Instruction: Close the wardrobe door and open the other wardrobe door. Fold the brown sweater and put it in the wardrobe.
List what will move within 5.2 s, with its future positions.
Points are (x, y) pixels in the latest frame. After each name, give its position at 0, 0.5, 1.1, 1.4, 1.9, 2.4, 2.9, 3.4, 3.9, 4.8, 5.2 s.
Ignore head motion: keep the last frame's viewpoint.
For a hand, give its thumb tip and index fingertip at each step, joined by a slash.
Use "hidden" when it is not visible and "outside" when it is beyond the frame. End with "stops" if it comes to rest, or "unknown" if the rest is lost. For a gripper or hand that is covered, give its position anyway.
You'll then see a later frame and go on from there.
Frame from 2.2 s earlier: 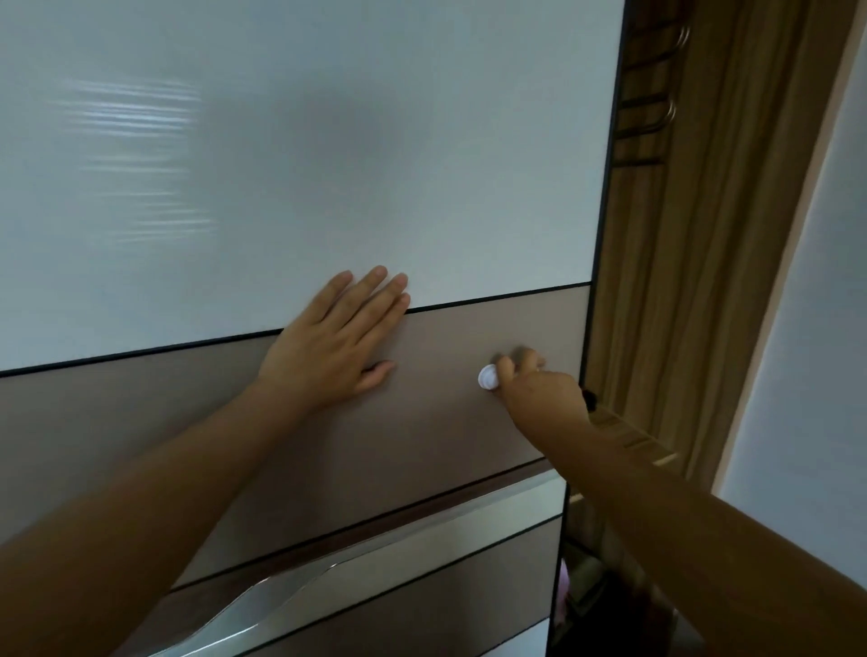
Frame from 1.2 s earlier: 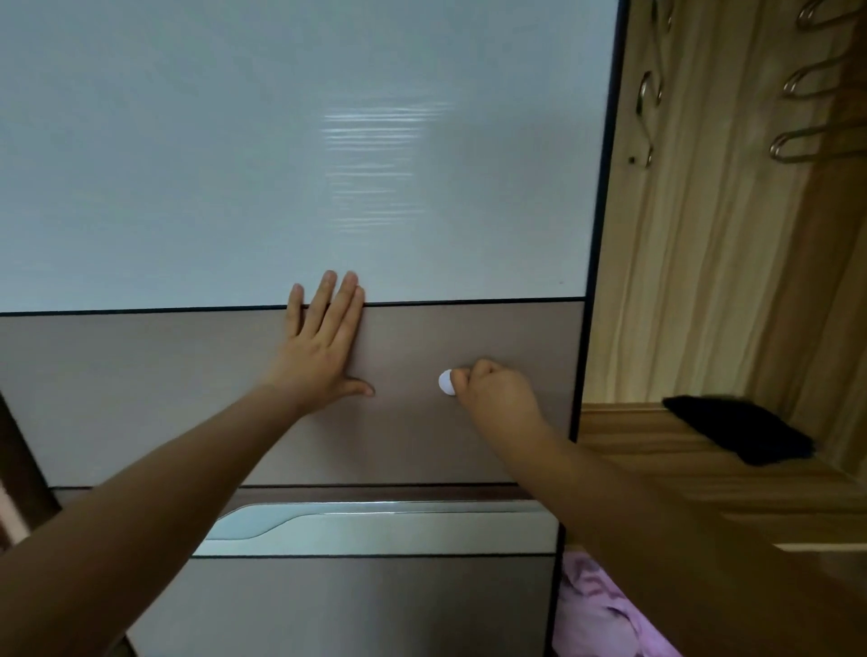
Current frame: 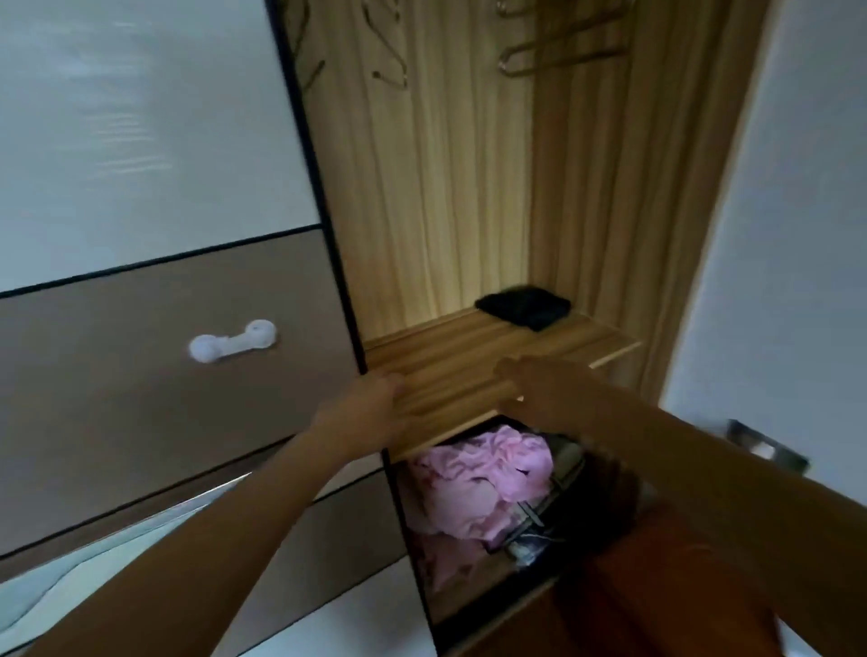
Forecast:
left hand: (415, 415)/(409, 397) outside unknown
right hand: (497, 399)/(495, 363) outside unknown

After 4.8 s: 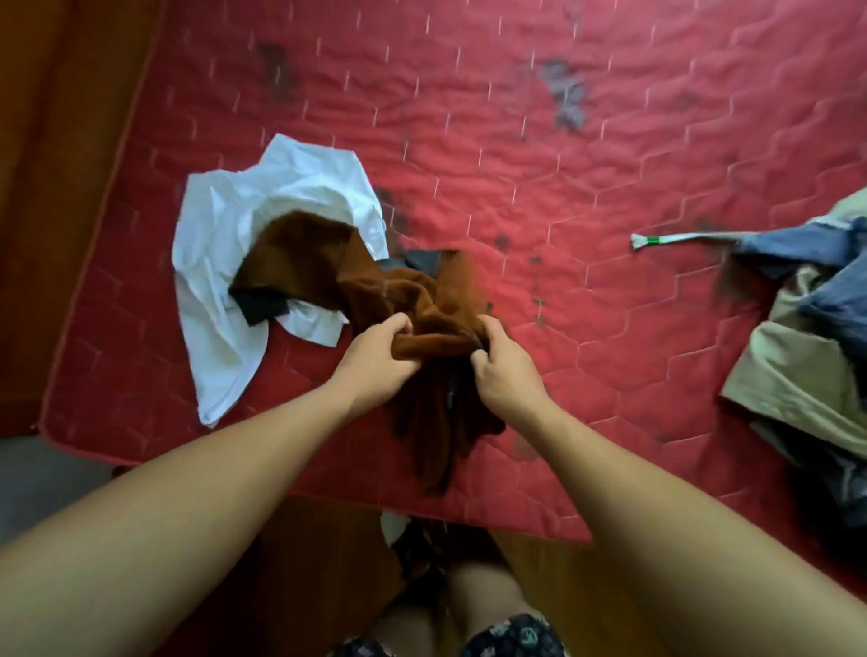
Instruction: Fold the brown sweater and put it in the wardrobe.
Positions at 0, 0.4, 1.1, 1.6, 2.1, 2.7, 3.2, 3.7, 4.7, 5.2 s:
brown sweater with gray trim: (427, 325) (580, 231) hidden hidden hidden hidden outside hidden (573, 264) (560, 261)
left hand: (418, 359)/(406, 349) (574, 138)/(552, 159) unknown
right hand: (477, 355)/(473, 320) (696, 8)/(689, 31) unknown

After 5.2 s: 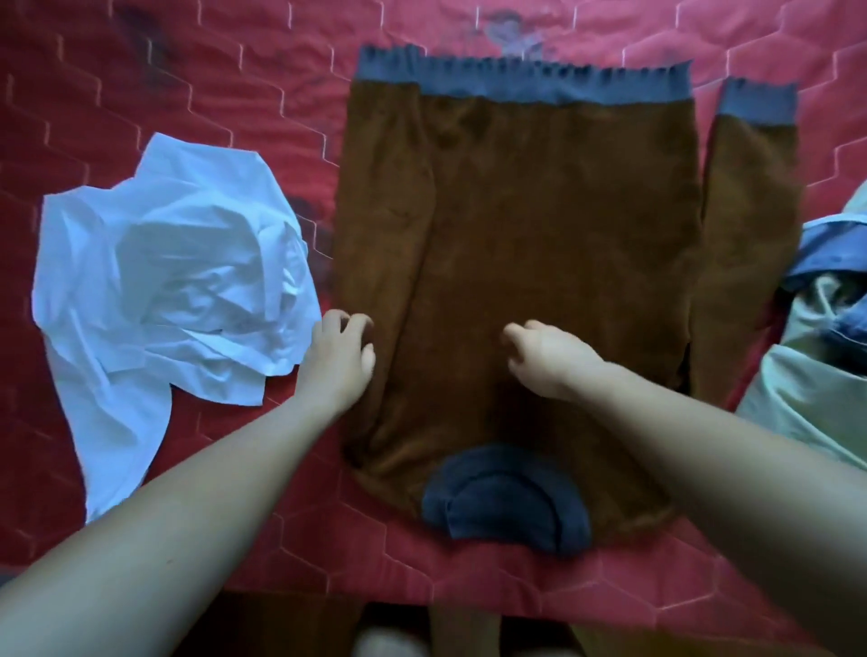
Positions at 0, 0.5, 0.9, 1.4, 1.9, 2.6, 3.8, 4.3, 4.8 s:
brown sweater with gray trim: (528, 284) (511, 299) (532, 285) (534, 285) (532, 285) (523, 298) (557, 242) (545, 276) (517, 284)
left hand: (369, 347)/(368, 329) (355, 209)/(339, 194) (455, 269)/(478, 260) (427, 239)/(425, 235) (389, 265)/(389, 264) (348, 317)/(338, 274) (772, 214)/(779, 207) (568, 172)/(552, 140) (615, 337)/(622, 310)
right hand: (510, 356)/(504, 341) (413, 174)/(437, 154) (493, 169)/(495, 155) (520, 155)/(517, 145) (471, 190)/(477, 202) (393, 405)/(405, 422) (790, 147)/(794, 134) (600, 151)/(603, 157) (661, 283)/(659, 274)

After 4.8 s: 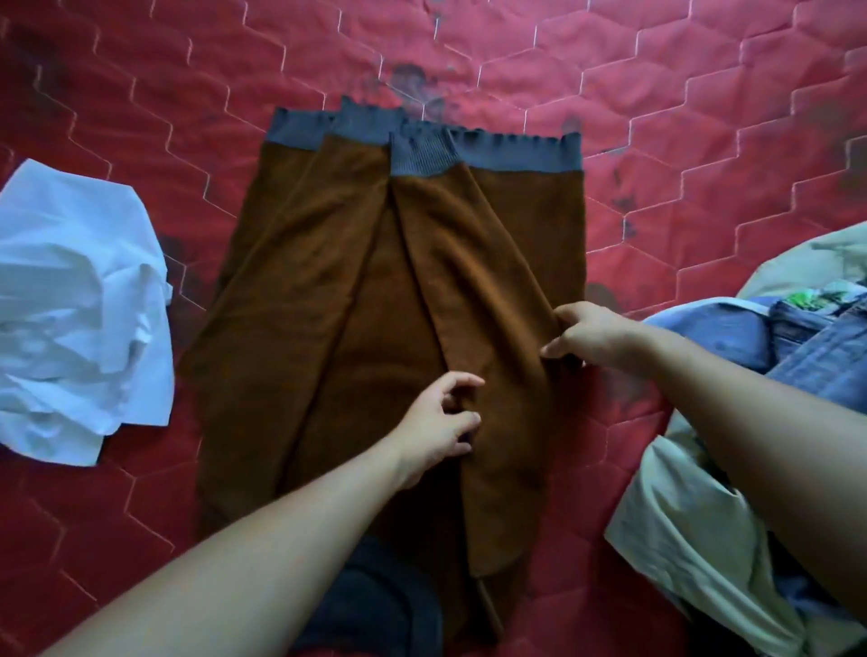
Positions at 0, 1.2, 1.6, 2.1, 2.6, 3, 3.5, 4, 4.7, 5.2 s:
brown sweater with gray trim: (393, 345) (389, 363) (382, 339) (402, 276) (401, 324) (393, 429) (393, 420) (394, 375) (335, 396) (450, 379)
left hand: (480, 416)/(489, 386) (208, 551)/(265, 515) (181, 442)/(207, 419) (272, 380)/(297, 317) (245, 433)/(270, 401) (256, 414)/(250, 361) (224, 358)/(233, 351) (280, 338)/(248, 291) (218, 446)/(209, 423) (550, 499)/(502, 439)
right hand: (541, 356)/(542, 345) (492, 587)/(484, 567) (550, 532)/(522, 495) (477, 408)/(485, 346) (546, 482)/(533, 452) (510, 441)/(536, 413) (577, 430)/(573, 421) (453, 355)/(453, 293) (221, 328)/(258, 316) (516, 325)/(463, 299)

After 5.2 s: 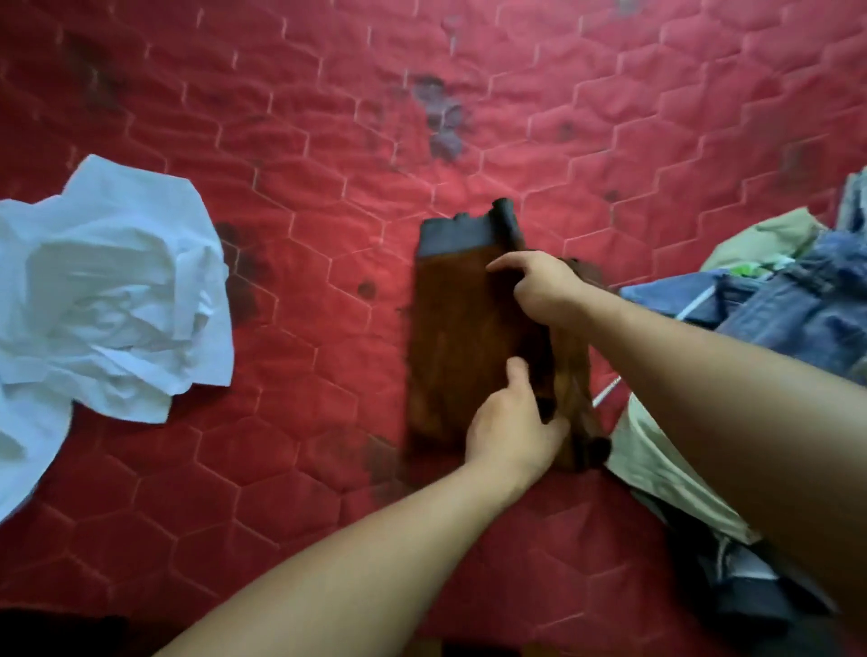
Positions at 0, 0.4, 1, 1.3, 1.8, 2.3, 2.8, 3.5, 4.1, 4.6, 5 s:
brown sweater with gray trim: (481, 332) (509, 346) (483, 353) (414, 347) (404, 341) (413, 346) (391, 369) hidden hidden hidden hidden
left hand: (566, 410)/(527, 373) (589, 429)/(556, 399) (411, 392)/(372, 380) (327, 306)/(316, 273) (369, 358)/(362, 313) (334, 350)/(307, 301) (303, 370)/(297, 297) unknown
right hand: (533, 288)/(488, 270) (548, 323)/(573, 280) (535, 363)/(553, 366) (425, 427)/(425, 448) (415, 367)/(424, 316) (481, 362)/(532, 330) (471, 348)/(485, 324) unknown

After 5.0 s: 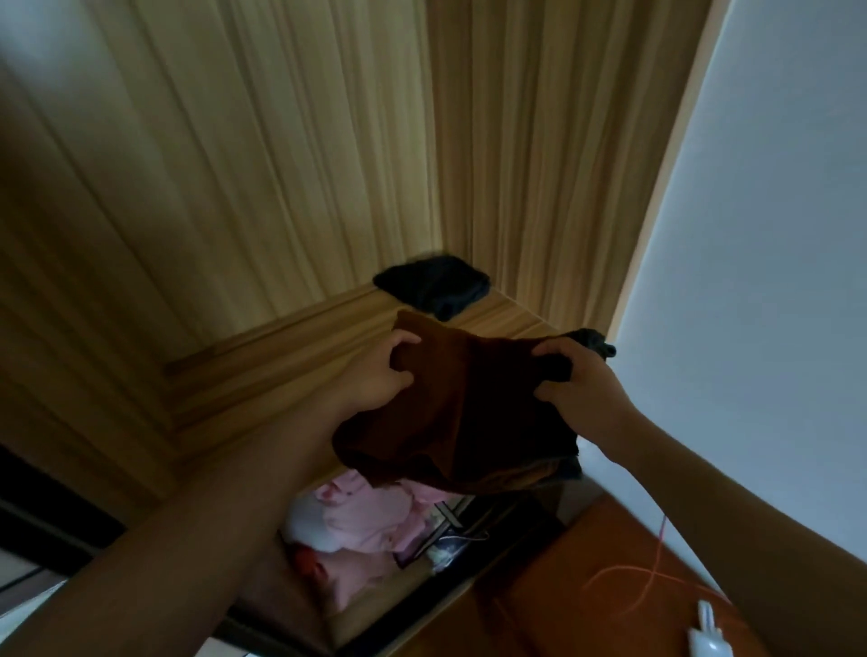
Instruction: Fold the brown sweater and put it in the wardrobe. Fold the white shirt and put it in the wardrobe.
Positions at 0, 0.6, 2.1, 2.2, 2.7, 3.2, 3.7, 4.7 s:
brown sweater with gray trim: (463, 406) (442, 310) (449, 302) (452, 296) (452, 296) hidden hidden hidden
left hand: (411, 372)/(425, 339) (404, 266)/(422, 258) (432, 277)/(428, 265) (446, 281)/(446, 275) (621, 444)/(631, 426) outside unknown
right hand: (542, 391)/(531, 354) (484, 286)/(481, 267) (452, 302)/(465, 287) (473, 298)/(487, 294) (695, 511)/(725, 525) unknown

